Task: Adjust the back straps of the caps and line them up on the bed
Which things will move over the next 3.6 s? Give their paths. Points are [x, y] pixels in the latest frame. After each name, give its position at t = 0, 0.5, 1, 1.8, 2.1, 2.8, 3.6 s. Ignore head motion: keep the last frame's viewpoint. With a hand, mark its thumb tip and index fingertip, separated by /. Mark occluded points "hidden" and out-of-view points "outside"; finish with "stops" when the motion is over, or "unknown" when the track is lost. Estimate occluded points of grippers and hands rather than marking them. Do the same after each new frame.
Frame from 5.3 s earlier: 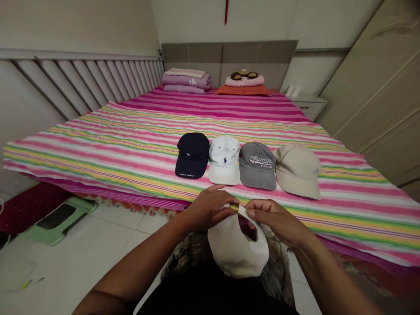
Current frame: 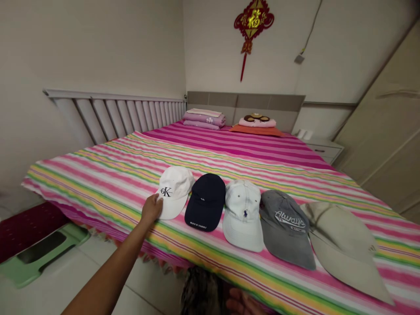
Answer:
white CK cap: [173, 191] [171, 193] [171, 193] [171, 193] [171, 193] [185, 193] outside
left hand: [161, 198]/[159, 194] [194, 290]/[199, 273] outside [216, 276]/[218, 244] [213, 255]/[214, 227] [167, 201]/[166, 200] [248, 294]/[265, 288]

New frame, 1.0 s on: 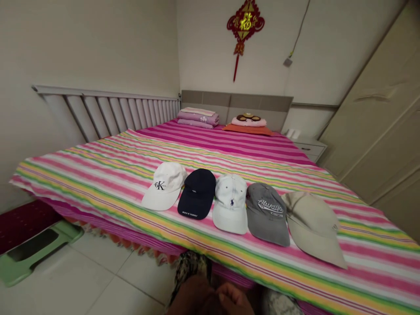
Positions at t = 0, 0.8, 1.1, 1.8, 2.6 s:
white CK cap: [164, 186] [164, 186] [164, 186] [176, 182] outside
left hand: [211, 294]/[207, 304] [201, 246]/[200, 215] [199, 232]/[200, 207] [160, 190]/[159, 189] [227, 259]/[241, 255]
right hand: [218, 291]/[217, 298] [297, 264]/[310, 238] [267, 251]/[276, 224] [221, 253]/[217, 243] [283, 299]/[276, 302]

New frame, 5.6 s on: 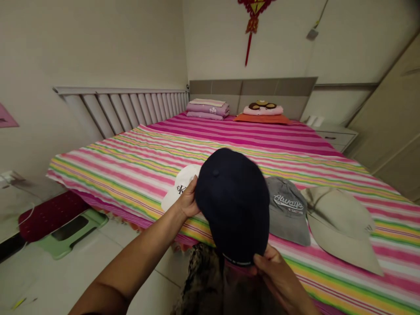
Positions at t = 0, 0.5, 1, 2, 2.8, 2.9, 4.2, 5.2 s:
navy cap: [233, 203] [246, 295] outside [181, 201] [196, 199] stops
pale blue polo cap: [243, 195] [243, 195] [243, 195] [243, 195] [243, 195] [243, 194] outside [249, 308]
left hand: [202, 177]/[214, 181] [231, 240]/[246, 237] [249, 271]/[243, 261] [183, 161]/[185, 163] [222, 206]/[222, 204] [225, 205]/[226, 208] [261, 262]/[270, 253] [235, 230]/[228, 231]
right hand: [254, 258]/[251, 255] [259, 248]/[249, 252] [253, 261]/[254, 273] [227, 172]/[228, 180] [255, 221]/[257, 227] [254, 215]/[257, 222] [288, 272]/[287, 274] [275, 238]/[281, 253]

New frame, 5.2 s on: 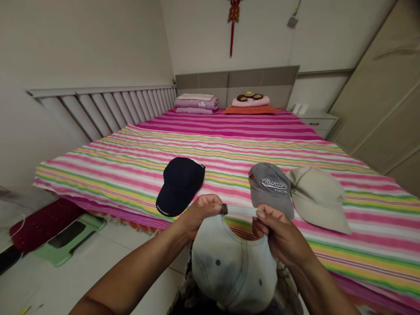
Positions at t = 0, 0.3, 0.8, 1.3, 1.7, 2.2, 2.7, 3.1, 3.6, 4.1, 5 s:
pale blue polo cap: [234, 261] [197, 241] [170, 180] [180, 180] [182, 177] [179, 178] stops
gray Always cap: [271, 187] [271, 187] [271, 187] [271, 187] [271, 187] [270, 189] [245, 219] [255, 258] [255, 262] [261, 282] [249, 274]
left hand: [222, 206]/[218, 210] [189, 193]/[188, 200] [174, 143]/[173, 147] [184, 182]/[175, 160] [188, 171]/[184, 160] [215, 199]/[215, 192] [224, 185]/[230, 183] [241, 247]/[251, 231] [244, 238]/[247, 234] [262, 249]/[259, 243] [255, 244]/[250, 241]
right hand: [257, 210]/[263, 222] [227, 190]/[232, 198] [209, 150]/[207, 154] [204, 177]/[201, 180] [206, 180]/[208, 175] [283, 206]/[287, 209] [259, 260]/[257, 256] [275, 225]/[264, 229] [262, 248]/[265, 248] [265, 251]/[265, 247] [264, 247]/[254, 239]

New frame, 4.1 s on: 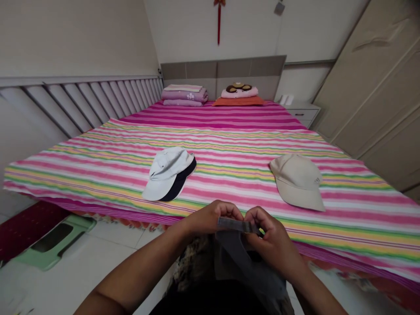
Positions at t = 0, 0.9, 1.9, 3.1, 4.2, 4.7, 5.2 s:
gray Always cap: [244, 258] [235, 253] [243, 255] [236, 255] [212, 242] [161, 164] [171, 171]
left hand: [245, 229]/[243, 225] [239, 226]/[235, 224] [241, 221]/[239, 223] [238, 220]/[234, 220] [193, 198]/[192, 200] [146, 122]/[145, 125] [178, 171]/[173, 157]
right hand: [248, 231]/[248, 228] [247, 228]/[238, 222] [251, 216]/[251, 227] [246, 227]/[236, 217] [231, 206]/[235, 215] [192, 135]/[188, 143] [241, 184]/[242, 188]

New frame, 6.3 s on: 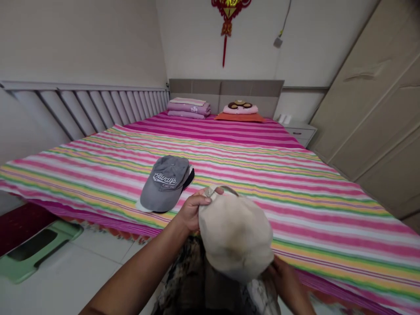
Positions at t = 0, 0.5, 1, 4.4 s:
beige cap: [236, 234] [238, 282] [227, 279] [186, 186]
left hand: [213, 203]/[221, 193] [227, 250]/[245, 240] [233, 242]/[228, 243] [205, 272]/[210, 270]
right hand: [258, 260]/[257, 259] [245, 231]/[241, 228] [241, 237]/[237, 243] [210, 285]/[216, 291]

